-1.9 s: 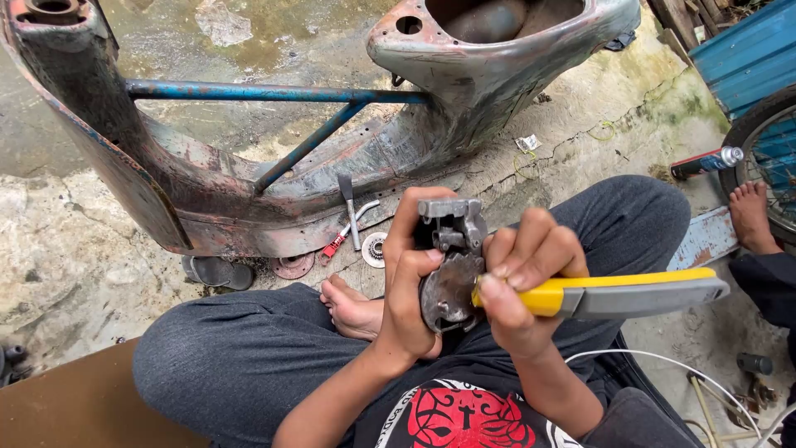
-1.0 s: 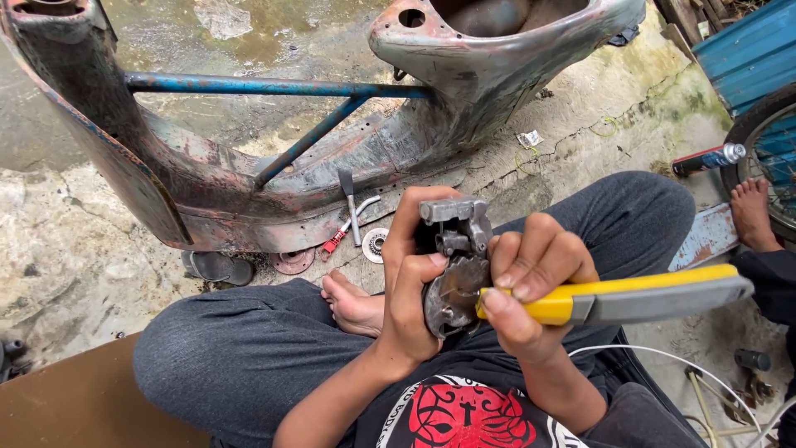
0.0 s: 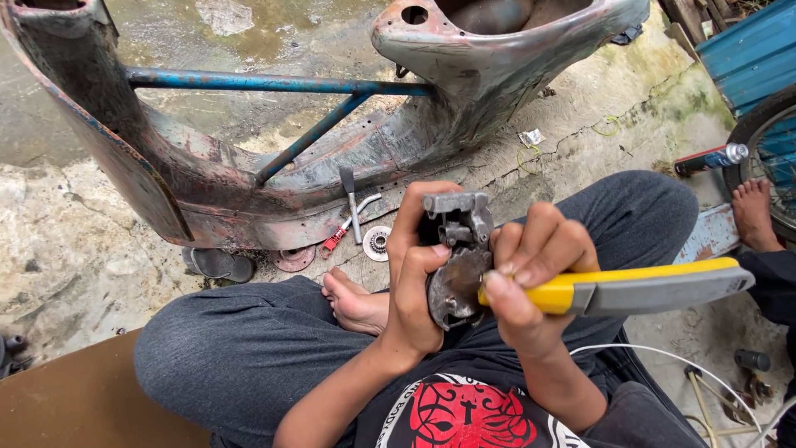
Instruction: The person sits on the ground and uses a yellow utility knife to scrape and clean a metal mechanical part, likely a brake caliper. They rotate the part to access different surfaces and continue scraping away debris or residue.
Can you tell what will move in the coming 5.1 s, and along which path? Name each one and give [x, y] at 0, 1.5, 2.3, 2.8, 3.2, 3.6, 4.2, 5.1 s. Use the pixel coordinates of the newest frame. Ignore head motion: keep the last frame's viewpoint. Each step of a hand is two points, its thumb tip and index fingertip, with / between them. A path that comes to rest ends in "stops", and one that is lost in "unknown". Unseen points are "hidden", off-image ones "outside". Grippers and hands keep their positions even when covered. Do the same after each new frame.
yellow and grey utility knife: [614, 291] [619, 304] [615, 299] [626, 295] [624, 302] [631, 296] [625, 297] [607, 286]
right hand: [488, 275]/[534, 284] [489, 294]/[537, 300] [489, 286]/[536, 294] [505, 276]/[551, 289] [496, 291]/[544, 298] [503, 281]/[547, 291] [500, 277]/[545, 288] [496, 274]/[538, 281]

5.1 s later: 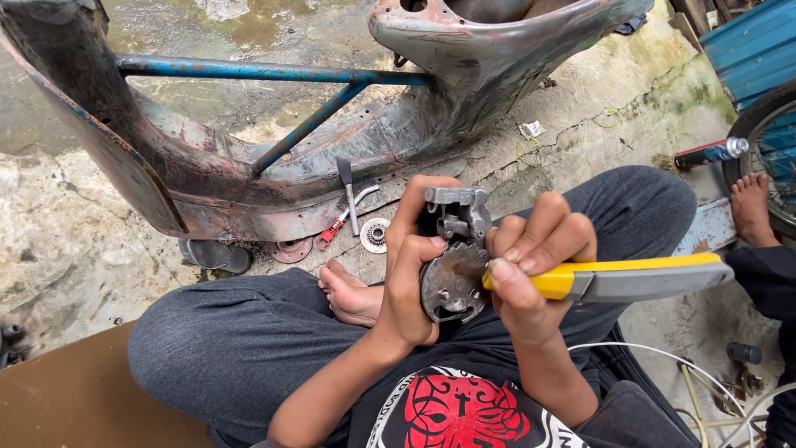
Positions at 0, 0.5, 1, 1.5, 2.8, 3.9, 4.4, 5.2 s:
right hand: [494, 266]/[537, 274] [506, 249]/[548, 259] [502, 259]/[545, 269] [491, 270]/[539, 276] [490, 268]/[536, 279] [488, 278]/[537, 287] [491, 266]/[536, 277] [485, 269]/[530, 280]

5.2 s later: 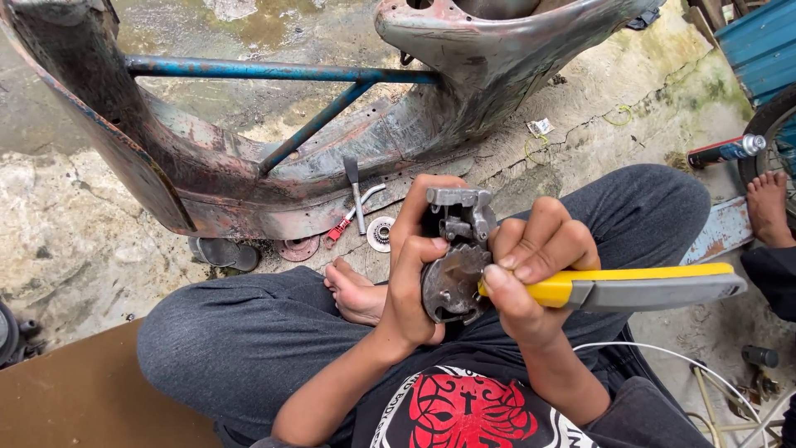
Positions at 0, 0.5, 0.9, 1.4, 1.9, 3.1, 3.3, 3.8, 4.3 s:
right hand: [487, 269]/[533, 280] [490, 272]/[536, 281] [489, 265]/[535, 271] [488, 270]/[534, 279] [487, 270]/[530, 281] [491, 258]/[534, 268] [490, 248]/[533, 258] [491, 264]/[539, 273] [484, 282]/[535, 289]

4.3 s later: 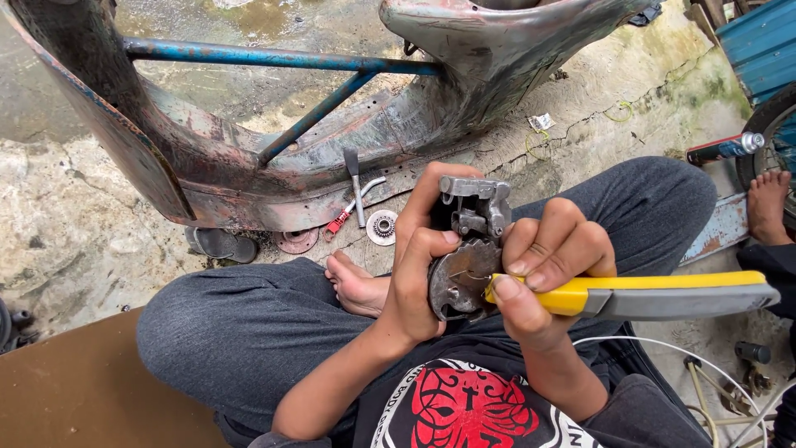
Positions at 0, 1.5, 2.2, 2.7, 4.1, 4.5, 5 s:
grey metal mechanical part with toothed disc: [469, 248] [485, 263] [476, 262] [479, 259] [479, 256] [477, 258] [477, 251]
yellow and grey utility knife: [629, 295] [662, 328] [655, 316] [659, 309] [654, 309] stops
left hand: [463, 243]/[495, 182] [455, 275]/[494, 197] [452, 270]/[485, 194] [454, 269]/[483, 191] [458, 258]/[486, 186] [455, 264]/[484, 186] [456, 257]/[485, 187]
right hand: [493, 277]/[545, 285] [542, 293]/[594, 297] [527, 294]/[582, 296] [534, 280]/[591, 284] [514, 302]/[564, 304] [514, 299]/[566, 302] [518, 277]/[573, 282]

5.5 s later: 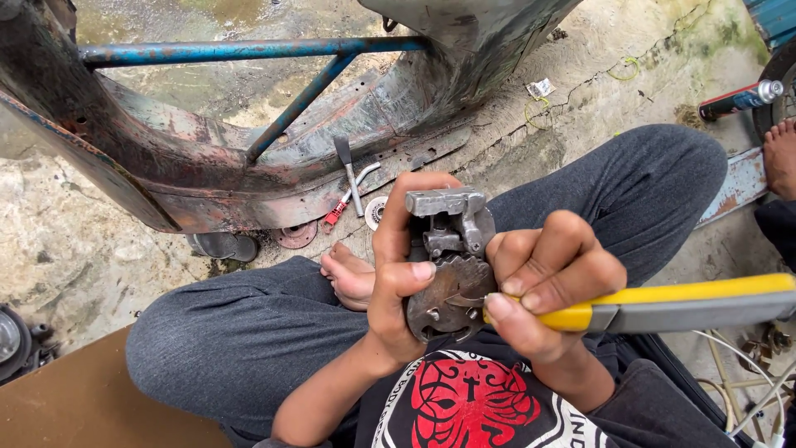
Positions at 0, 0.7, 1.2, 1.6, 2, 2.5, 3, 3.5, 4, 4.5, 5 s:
yellow and grey utility knife: [642, 307] [649, 312] [648, 299] [647, 304] [642, 301] [645, 290] [642, 304] stops
right hand: [491, 301]/[545, 300] [501, 298]/[555, 301] [511, 280]/[564, 281] [509, 279]/[560, 284] [501, 287]/[554, 290] [510, 269]/[561, 273] [499, 287]/[551, 290] [508, 266]/[559, 273] [510, 279]/[560, 280] [505, 276]/[555, 280] [503, 286]/[552, 291]

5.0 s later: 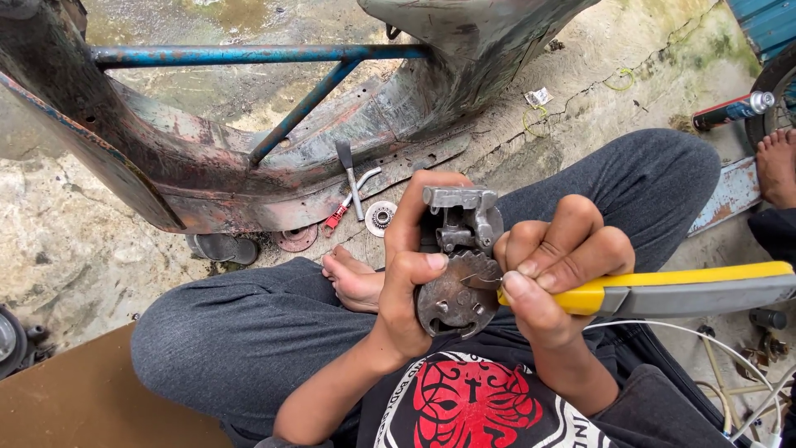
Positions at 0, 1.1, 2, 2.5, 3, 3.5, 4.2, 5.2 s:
yellow and grey utility knife: [650, 292] [645, 279] [635, 281] [643, 281] [634, 285] [636, 277] [635, 283] [630, 291]
right hand: [511, 279]/[560, 284] [510, 256]/[559, 262] [505, 269]/[552, 272] [511, 261]/[561, 264] [505, 270]/[553, 271] [516, 247]/[563, 252] [504, 271]/[553, 272] [503, 274]/[552, 278]

